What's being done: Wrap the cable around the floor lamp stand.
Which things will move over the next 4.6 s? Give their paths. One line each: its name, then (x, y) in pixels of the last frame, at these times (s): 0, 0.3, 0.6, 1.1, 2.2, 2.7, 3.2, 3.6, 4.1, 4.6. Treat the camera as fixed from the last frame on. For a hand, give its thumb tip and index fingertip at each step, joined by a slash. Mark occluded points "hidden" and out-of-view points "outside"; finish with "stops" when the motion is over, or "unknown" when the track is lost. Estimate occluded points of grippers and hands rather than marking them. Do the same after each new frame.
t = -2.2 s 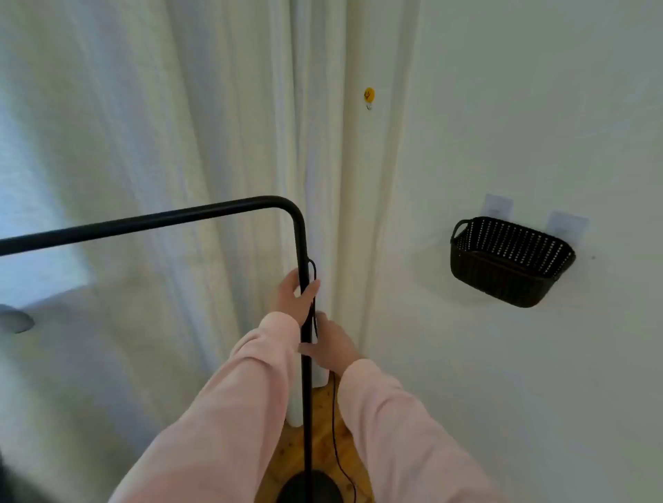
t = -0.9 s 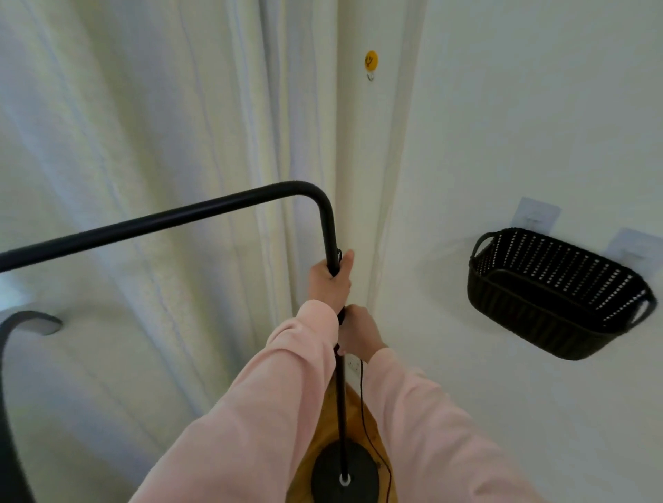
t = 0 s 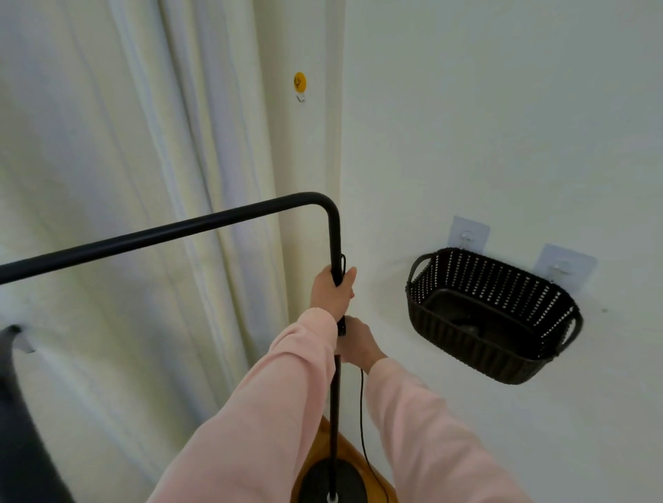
black floor lamp: (336, 249) (341, 253) (333, 260) (300, 266) stops
black power cable with adapter: (362, 404) (374, 405) (383, 440) (394, 407) (390, 360) (384, 326) (367, 329) (357, 331) (358, 328) (365, 293)
left hand: (351, 266)/(347, 278) (352, 277)/(349, 279) (342, 289)/(334, 269) (363, 312)/(387, 308) (349, 275)/(367, 266) (381, 288)/(383, 254) (365, 274)/(377, 293) (354, 264)/(364, 285) (336, 249)/(347, 256) (358, 250)/(370, 259)
right hand: (336, 339)/(336, 339) (351, 345)/(350, 349) (360, 329)/(362, 345) (380, 330)/(378, 339) (403, 284)/(391, 299) (398, 245)/(390, 247) (383, 240)/(377, 235) (379, 310)/(365, 303) (376, 343)/(379, 359) (369, 298)/(378, 308)

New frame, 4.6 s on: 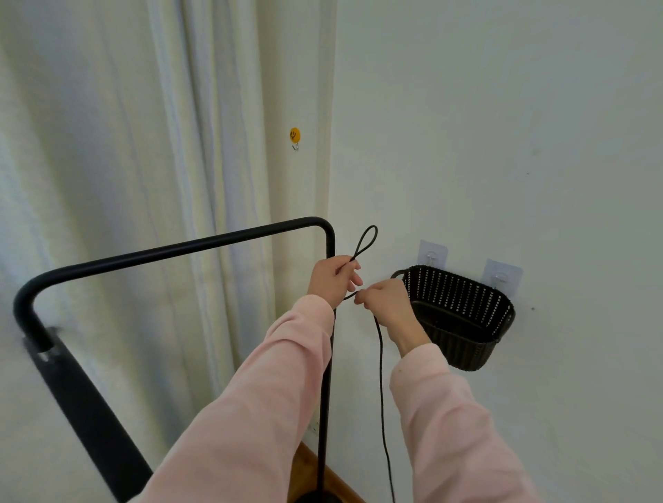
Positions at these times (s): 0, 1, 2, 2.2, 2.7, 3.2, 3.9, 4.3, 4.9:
black power cable with adapter: (355, 295) (367, 278) (366, 282) (355, 276) (360, 278) (358, 265) (343, 250) (362, 260) (369, 266)
left hand: (348, 263)/(357, 270) (358, 273)/(371, 278) (342, 271)/(353, 276) (349, 270)/(360, 277) (350, 281)/(367, 284) (348, 275)/(361, 281) (334, 258)/(346, 261) (349, 267)/(359, 273) (356, 272)/(366, 281)
right hand: (358, 301)/(365, 306) (369, 260)/(363, 272) (374, 243)/(375, 259) (360, 240)/(370, 254) (360, 246)/(367, 242) (358, 255)/(361, 247) (353, 330)/(351, 331) (357, 308)/(358, 313) (358, 286)/(364, 286)

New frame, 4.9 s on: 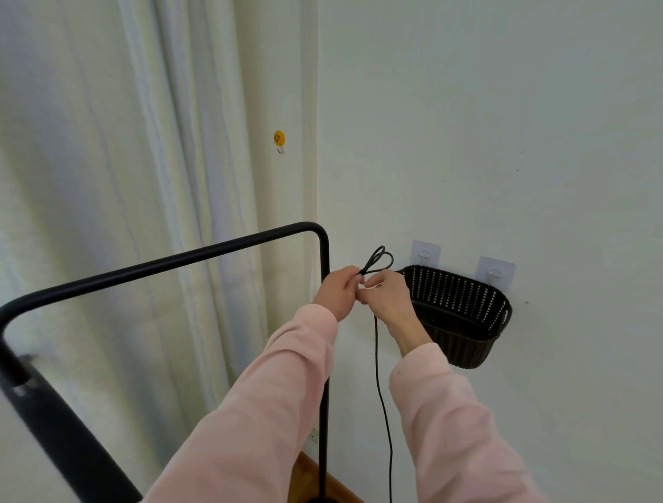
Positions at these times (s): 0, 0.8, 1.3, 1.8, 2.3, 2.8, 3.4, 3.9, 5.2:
black power cable with adapter: (366, 270) (352, 266) (365, 266) (360, 266) (354, 262) (340, 254) (366, 266) (360, 255) (365, 264)
left hand: (352, 276)/(364, 285) (342, 269)/(351, 280) (359, 266)/(365, 285) (365, 271)/(366, 289) (352, 268)/(357, 283) (339, 259)/(343, 275) (359, 269)/(357, 288) (355, 259)/(357, 277) (358, 266)/(362, 285)
right hand: (356, 291)/(363, 290) (376, 264)/(379, 263) (374, 247)/(376, 243) (370, 245)/(375, 240) (374, 274)/(375, 263) (347, 335)/(352, 341) (359, 302)/(364, 311) (359, 295)/(359, 299) (383, 266)/(393, 268)

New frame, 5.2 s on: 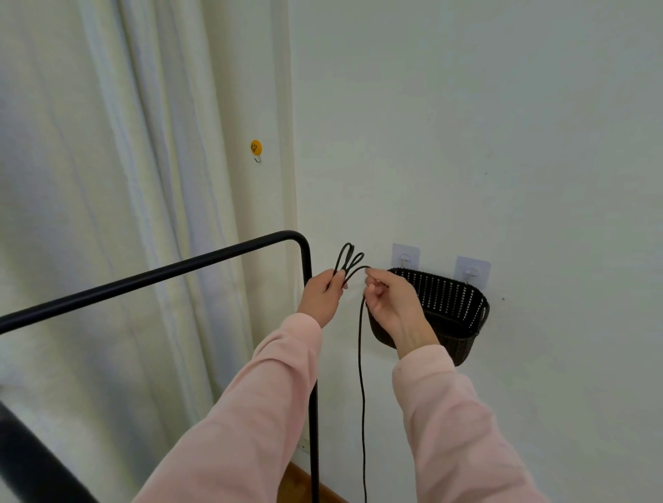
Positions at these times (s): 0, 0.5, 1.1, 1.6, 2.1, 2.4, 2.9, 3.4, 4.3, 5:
black power cable with adapter: (346, 270) (351, 268) (341, 259) (330, 253) (350, 265) (354, 268) (356, 269) (337, 256) (349, 265) (351, 263)
left hand: (340, 272)/(344, 290) (351, 273)/(357, 290) (341, 265)/(348, 278) (327, 258)/(333, 272) (345, 269)/(351, 285) (351, 271)/(350, 288) (351, 272)/(351, 291) (333, 259)/(334, 275) (349, 268)/(345, 288) (351, 267)/(353, 287)
right hand: (364, 271)/(373, 272) (366, 254)/(367, 247) (350, 289)/(351, 278) (342, 345)/(343, 352) (350, 303)/(349, 314) (347, 293)/(347, 309) (351, 292)/(350, 304) (352, 334)/(349, 339) (361, 264)/(360, 269) (361, 262)/(358, 263)

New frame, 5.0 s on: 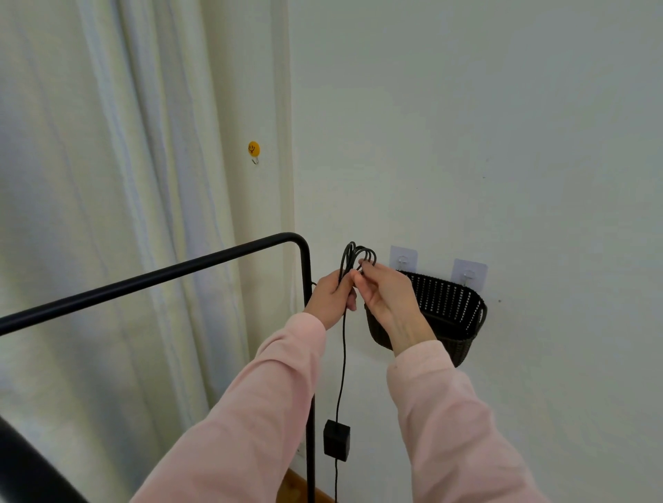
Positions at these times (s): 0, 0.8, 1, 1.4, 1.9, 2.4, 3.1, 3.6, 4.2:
black power cable with adapter: (351, 265) (333, 253) (345, 261) (348, 273) (351, 270) (336, 260) (345, 268) stops
left hand: (351, 269)/(354, 289) (334, 257)/(341, 270) (344, 264)/(347, 279) (347, 277)/(348, 290) (346, 273)/(345, 289) (333, 265)/(334, 279) (345, 269)/(344, 287) (356, 274)/(356, 286) (359, 273)/(353, 293)
right hand: (361, 264)/(359, 265) (338, 361)/(335, 364) (342, 354)/(341, 355) (355, 321)/(355, 324) (347, 299)/(343, 307) (352, 317)/(357, 332) (364, 270)/(359, 276) (359, 269)/(358, 273) (358, 269)/(358, 273)

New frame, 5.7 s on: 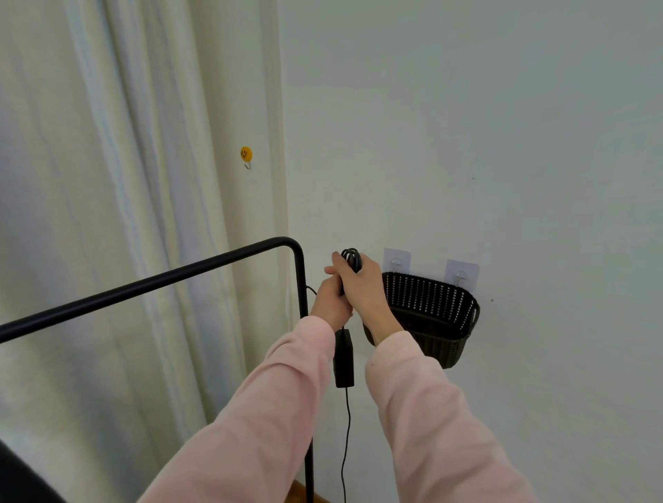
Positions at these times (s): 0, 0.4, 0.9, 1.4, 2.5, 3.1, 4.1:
black power cable with adapter: (349, 268) (329, 266) (322, 260) (333, 277) (335, 277) (340, 269) (325, 263)
left hand: (348, 291)/(351, 285) (338, 265)/(339, 278) (332, 260)/(330, 273) (348, 284)/(336, 288) (358, 283)/(342, 291) (349, 270)/(354, 282) (338, 261)/(335, 280)
right hand: (333, 253)/(335, 264) (332, 293)/(325, 313) (325, 373)/(320, 371) (328, 355)/(351, 368) (370, 349)/(369, 336) (367, 349)/(368, 344) (352, 298)/(352, 298)

